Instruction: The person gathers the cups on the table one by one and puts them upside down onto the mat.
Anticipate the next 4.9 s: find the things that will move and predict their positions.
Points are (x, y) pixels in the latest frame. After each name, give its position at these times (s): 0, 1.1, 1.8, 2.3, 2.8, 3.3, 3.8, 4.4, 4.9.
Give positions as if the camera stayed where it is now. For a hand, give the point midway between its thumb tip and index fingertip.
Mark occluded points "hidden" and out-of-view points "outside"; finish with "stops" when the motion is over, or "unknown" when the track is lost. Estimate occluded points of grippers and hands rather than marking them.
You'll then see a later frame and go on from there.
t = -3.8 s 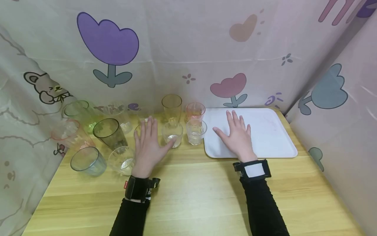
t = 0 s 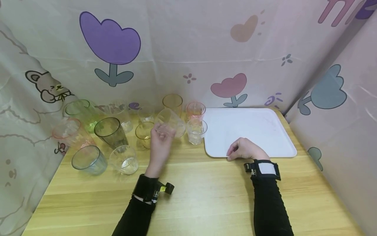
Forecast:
smooth clear glass: (171, 123) (187, 129) (189, 129) (191, 131) (206, 122) (222, 117) (242, 117) (261, 107) (269, 106)
left hand: (170, 127) (186, 134) (187, 134) (190, 136) (203, 141) (215, 151) (223, 157) stops
right hand: (232, 160) (222, 125) (199, 133) (198, 134) (217, 123) (232, 114) (246, 114) (268, 104) (278, 101)

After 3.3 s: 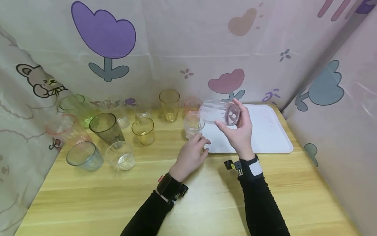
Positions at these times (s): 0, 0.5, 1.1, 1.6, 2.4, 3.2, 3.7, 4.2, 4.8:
smooth clear glass: (219, 113) (239, 113) (258, 104) (266, 103) (262, 106) stops
left hand: (212, 148) (220, 154) (218, 154) (218, 154) (218, 154) (219, 150) (213, 129) (194, 119) (195, 126)
right hand: (229, 111) (244, 110) (266, 100) (276, 98) (273, 101) (278, 97) (254, 97) (215, 128) (206, 153)

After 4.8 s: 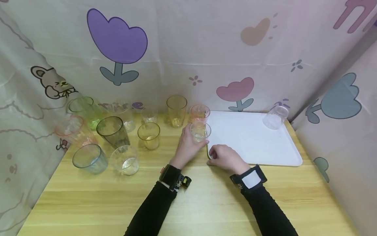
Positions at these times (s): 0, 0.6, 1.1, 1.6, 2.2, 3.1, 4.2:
faceted clear glass: (200, 132) (200, 132) (196, 128) (201, 128) (209, 127) (226, 122) (278, 122)
left hand: (201, 133) (201, 132) (199, 128) (198, 126) (205, 127) (221, 146) (221, 163)
right hand: (212, 161) (214, 160) (213, 155) (215, 134) (216, 129) (238, 121) (285, 119)

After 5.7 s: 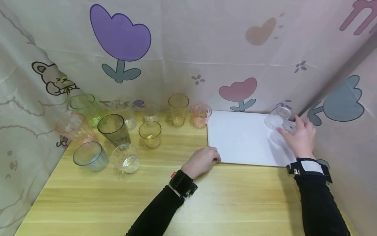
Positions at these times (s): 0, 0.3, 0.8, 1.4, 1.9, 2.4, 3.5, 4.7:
tall amber glass: (178, 110) (178, 110) (178, 110) (178, 110) (179, 107) (179, 108) (188, 123) (206, 117)
left hand: (222, 163) (223, 158) (206, 132) (183, 114) (178, 107) (179, 107) (179, 119) (200, 123)
right hand: (294, 122) (278, 118) (229, 135) (213, 159) (214, 160) (214, 160) (210, 128) (224, 112)

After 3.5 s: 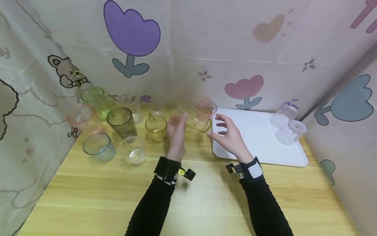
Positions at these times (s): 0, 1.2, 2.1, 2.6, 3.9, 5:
tall amber glass: (193, 118) (212, 112) (261, 112) (285, 123) (300, 146) (306, 143)
left hand: (185, 115) (206, 119) (226, 157) (225, 159) (224, 159) (222, 145)
right hand: (215, 124) (229, 108) (277, 107) (302, 113) (318, 134) (284, 112)

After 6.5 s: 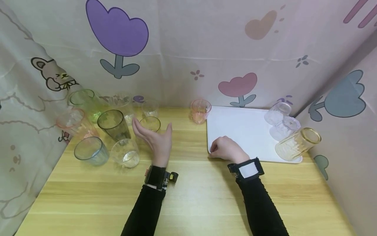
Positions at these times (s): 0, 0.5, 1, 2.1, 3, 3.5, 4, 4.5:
short amber glass: (150, 127) (150, 127) (150, 128) (167, 125) (194, 132) (196, 132) (204, 125) (221, 115)
left hand: (154, 120) (150, 127) (151, 128) (164, 123) (190, 127) (192, 126) (198, 131) (221, 153)
right hand: (213, 157) (214, 157) (214, 157) (212, 131) (196, 134) (197, 134) (206, 127) (227, 118)

